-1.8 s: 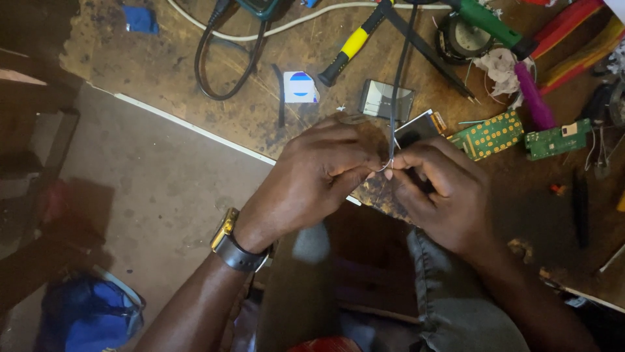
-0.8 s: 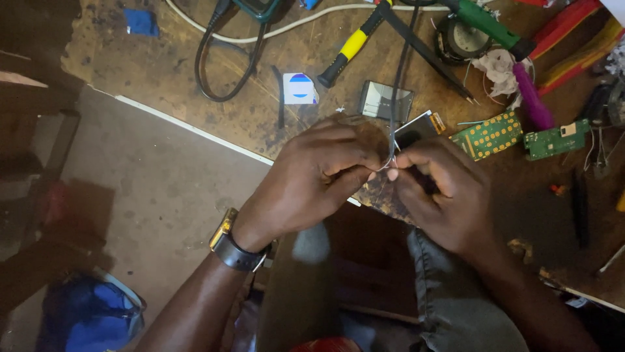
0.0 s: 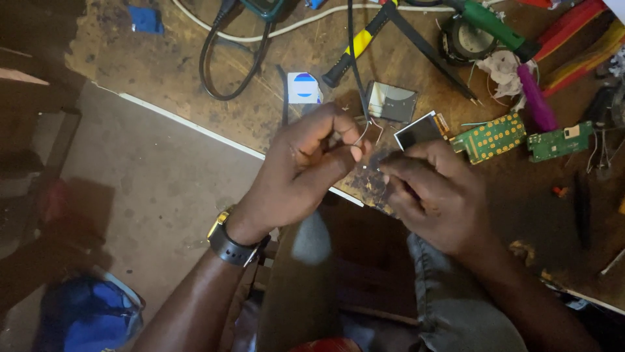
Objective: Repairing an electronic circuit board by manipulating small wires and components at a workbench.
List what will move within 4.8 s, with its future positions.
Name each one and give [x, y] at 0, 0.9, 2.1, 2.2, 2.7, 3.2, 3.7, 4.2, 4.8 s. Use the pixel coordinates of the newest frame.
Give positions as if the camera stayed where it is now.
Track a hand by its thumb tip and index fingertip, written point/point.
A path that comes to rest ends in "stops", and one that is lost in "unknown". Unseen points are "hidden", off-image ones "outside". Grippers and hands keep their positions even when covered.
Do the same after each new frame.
black cable with stripped wire ends: [357, 78] [371, 79] stops
tiny white component: hidden [387, 176] [423, 173] [423, 172] [420, 174] [419, 172] [425, 175] [417, 175] [414, 177]
right hand: [397, 174]/[385, 160] [394, 179]/[389, 166] [446, 169]/[425, 172] [446, 170]/[425, 171] [446, 169]/[423, 172] [442, 177]/[424, 173] [434, 175]/[424, 176] [431, 173]/[416, 172] [430, 179]/[414, 174]

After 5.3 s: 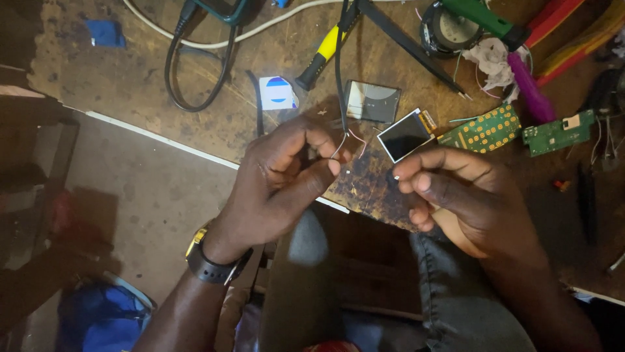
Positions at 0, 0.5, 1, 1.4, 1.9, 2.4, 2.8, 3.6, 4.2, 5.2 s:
black cable with stripped wire ends: [338, 83] [339, 83] [339, 84] [340, 83] [340, 83] [340, 83] [340, 83] [338, 83] [341, 92] [365, 182]
tiny white component: [396, 178] [410, 184] hidden hidden hidden [407, 184] [406, 180] [394, 176] hidden hidden
left hand: [340, 161]/[336, 165] [341, 161]/[336, 166] [340, 162]/[336, 166] [340, 163]/[337, 165] [340, 162]/[335, 166] [342, 161]/[337, 167] [341, 161]/[336, 166] [341, 163]/[335, 168] [340, 162]/[338, 163] [367, 278]/[360, 264]
right hand: [418, 181]/[400, 174] [408, 194]/[412, 183] [413, 193]/[414, 191] [421, 199]/[422, 196] [421, 197]/[420, 192] [418, 183]/[408, 183] [414, 178]/[405, 180] [406, 179]/[397, 175] [398, 168]/[393, 157] [381, 259]/[371, 223]

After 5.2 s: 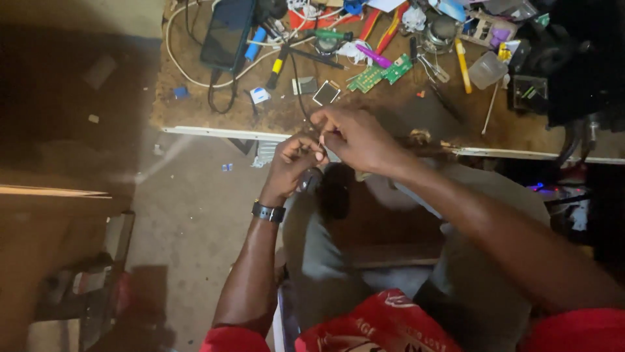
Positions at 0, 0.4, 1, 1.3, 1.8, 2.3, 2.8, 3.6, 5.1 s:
black cable with stripped wire ends: [300, 98] [313, 96] [299, 95] [298, 95] [298, 88] stops
left hand: [324, 154]/[319, 150] [313, 148]/[311, 145] [308, 146]/[307, 144] [302, 143]/[302, 139] [302, 138]/[302, 132] [305, 139]/[304, 132] [310, 142]/[308, 135] [310, 142]/[309, 134] [306, 134]/[306, 129]
right hand: [324, 136]/[313, 121] [329, 140]/[315, 127] [329, 136]/[317, 120] [328, 134]/[316, 124] [332, 135]/[324, 128] [333, 138]/[325, 127] [336, 136]/[332, 128] [338, 134]/[332, 127] [330, 134]/[327, 126]

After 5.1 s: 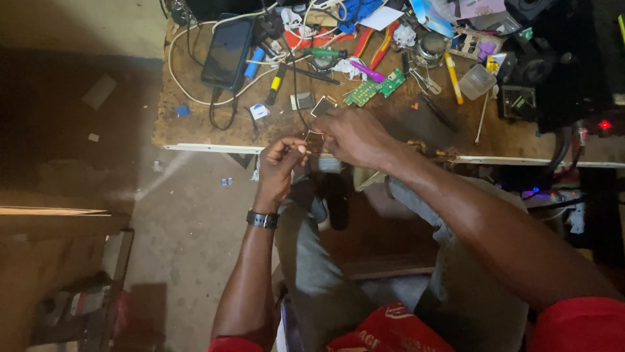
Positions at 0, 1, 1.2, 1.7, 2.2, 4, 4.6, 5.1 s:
black cable with stripped wire ends: [296, 100] [293, 99] [292, 98] [290, 102] [300, 104] [273, 102] [271, 104] [281, 97]
left hand: [304, 146]/[304, 141] [304, 148]/[304, 145] [304, 148]/[304, 144] [308, 149]/[312, 150] [310, 154]/[310, 158] [289, 137]/[291, 150] [291, 139]/[291, 153] [305, 153]/[304, 157]

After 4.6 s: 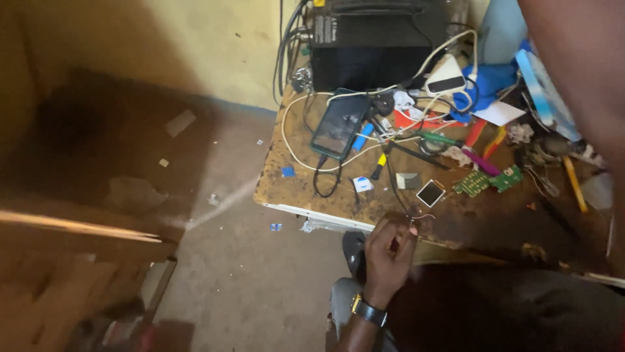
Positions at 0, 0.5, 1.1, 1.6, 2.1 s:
white charging cable: [305, 96] [305, 96] [305, 96] [321, 94] [331, 94]
left hand: [411, 226]/[407, 240] [419, 242]/[418, 245] [430, 259]/[429, 263] [432, 257]/[435, 258] [428, 257]/[426, 263]

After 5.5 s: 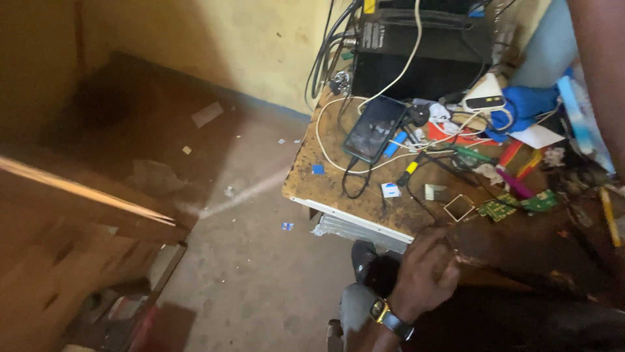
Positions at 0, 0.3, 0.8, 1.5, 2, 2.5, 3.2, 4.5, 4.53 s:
black cable with stripped wire ends: [410, 192] [414, 199] [424, 199] [523, 168] [521, 173] stops
green circuit board with metal slot: [539, 203] [539, 203] [539, 203] [539, 203] [539, 203] [539, 203] [539, 203] [486, 279] [485, 281]
left hand: [452, 257]/[452, 257] [458, 263]/[458, 259] [489, 292]/[481, 292] [473, 276]/[486, 269] [472, 273]/[482, 267] [444, 253]/[452, 246] [468, 259]/[475, 256] [485, 304]/[465, 264] [484, 303]/[465, 264]
right hand: [445, 32]/[460, 32] [486, 187]/[479, 169] [460, 249]/[449, 228] outside [604, 164]/[608, 154] [592, 231]/[582, 226] [546, 229]/[553, 209] [517, 289]/[495, 267] [515, 290]/[493, 268]

